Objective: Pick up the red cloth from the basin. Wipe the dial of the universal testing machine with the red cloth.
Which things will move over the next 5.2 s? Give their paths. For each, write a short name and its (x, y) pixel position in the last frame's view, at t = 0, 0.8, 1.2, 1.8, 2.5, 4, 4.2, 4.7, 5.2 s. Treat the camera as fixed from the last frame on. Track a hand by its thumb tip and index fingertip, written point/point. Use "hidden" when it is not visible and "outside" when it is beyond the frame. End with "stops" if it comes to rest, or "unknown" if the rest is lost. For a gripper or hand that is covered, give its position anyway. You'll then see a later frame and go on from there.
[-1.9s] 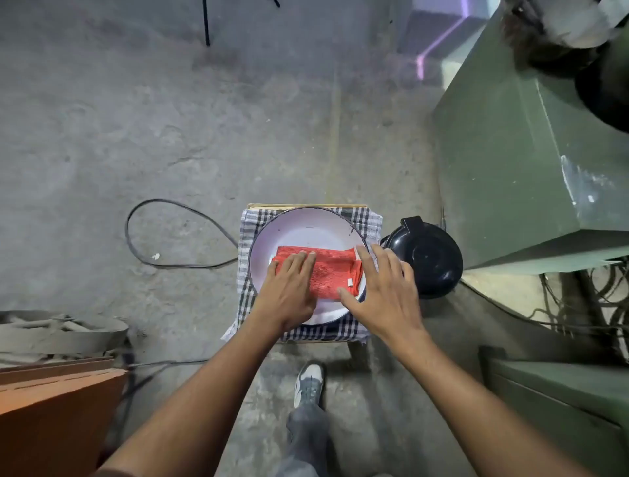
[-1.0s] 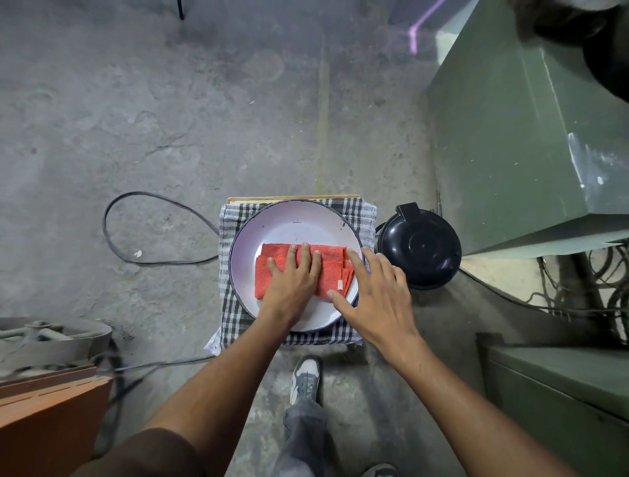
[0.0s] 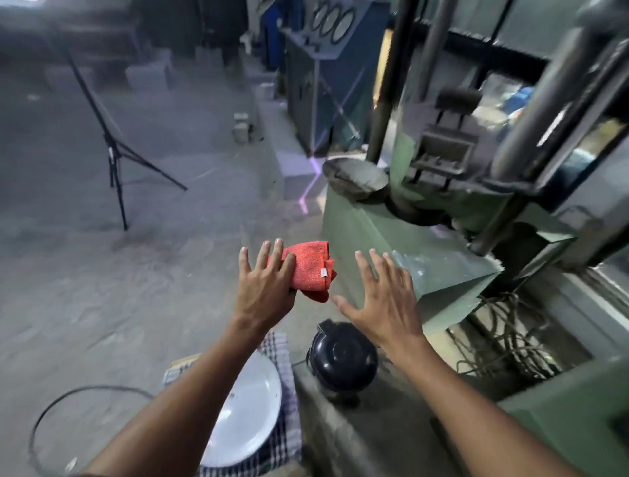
red cloth: (307, 269) outside hidden hidden hidden hidden hidden hidden outside
left hand: (288, 286)/(286, 259) outside unknown
right hand: (339, 290)/(367, 245) outside unknown

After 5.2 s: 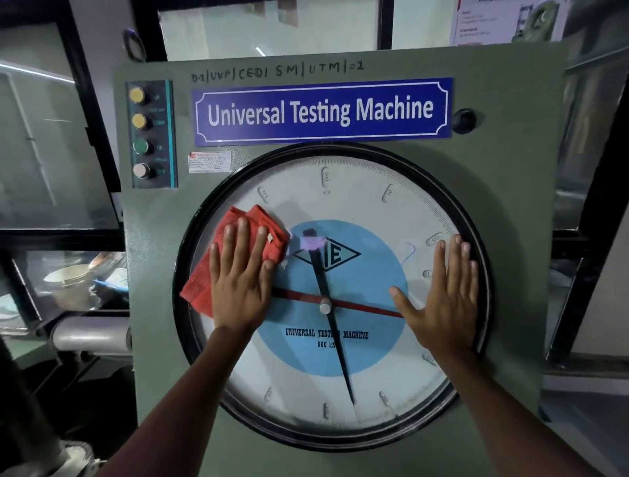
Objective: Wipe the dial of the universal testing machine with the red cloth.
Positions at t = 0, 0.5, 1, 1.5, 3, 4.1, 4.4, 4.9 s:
red cloth: (236, 260) (326, 213) (389, 263) (363, 234) (282, 211) (299, 216) (251, 238) (233, 302)
left hand: (267, 256)/(260, 224) (358, 226)/(361, 190) (412, 288)/(434, 260) (396, 255)/(406, 220) (306, 223)/(307, 189) (326, 227)/(328, 194) (274, 244)/(269, 214) (256, 305)/(241, 278)
right hand: (398, 282)/(451, 244) (403, 289)/(461, 261) (399, 312)/(463, 293) (400, 310)/(463, 293) (379, 269)/(429, 234) (377, 261)/(421, 217) (377, 264)/(420, 221) (371, 285)/(410, 246)

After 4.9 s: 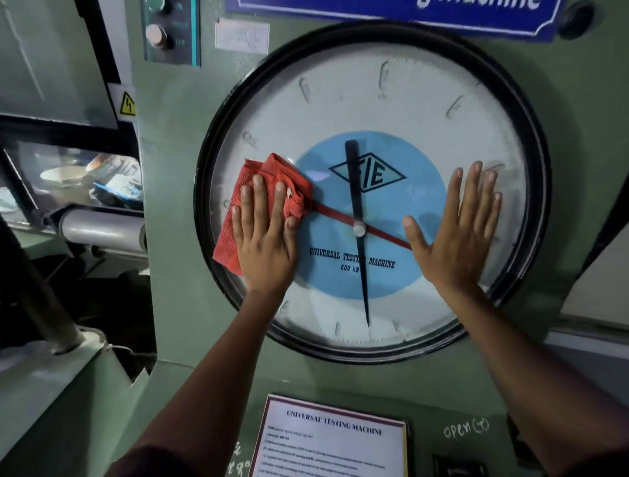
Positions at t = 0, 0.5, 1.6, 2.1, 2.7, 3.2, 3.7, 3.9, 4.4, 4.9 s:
red cloth: (261, 210) (285, 198) (264, 63) (297, 63) (470, 76) (280, 70) (469, 79) (456, 67) (280, 71) (293, 57)
left hand: (285, 218)/(272, 186) (320, 196)/(306, 164) (270, 44)/(253, 8) (347, 33)/(332, 13) (504, 80)/(507, 56) (292, 54)/(276, 33) (514, 91)/(517, 67) (477, 63)/(481, 32) (296, 68)/(271, 35) (274, 88)/(262, 26)
right hand: (412, 213)/(468, 174) (413, 211)/(470, 173) (413, 212)/(466, 173) (421, 167)/(471, 126) (420, 168)/(468, 134) (423, 176)/(474, 141) (418, 185)/(471, 150) (420, 186)/(471, 151) (419, 185)/(471, 150) (400, 177)/(466, 142)

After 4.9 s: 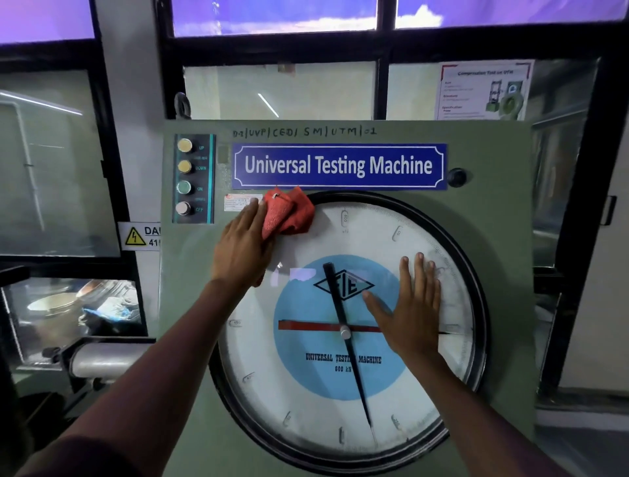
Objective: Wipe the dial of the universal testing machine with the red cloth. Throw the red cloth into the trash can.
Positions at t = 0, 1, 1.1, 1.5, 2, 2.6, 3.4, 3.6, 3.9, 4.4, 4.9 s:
red cloth: (281, 217) outside outside hidden hidden hidden hidden hidden outside outside outside
left hand: (269, 237)/(259, 202) outside outside unknown
right hand: (367, 289)/(410, 258) (83, 329)/(131, 241) outside/(59, 262) outside unknown

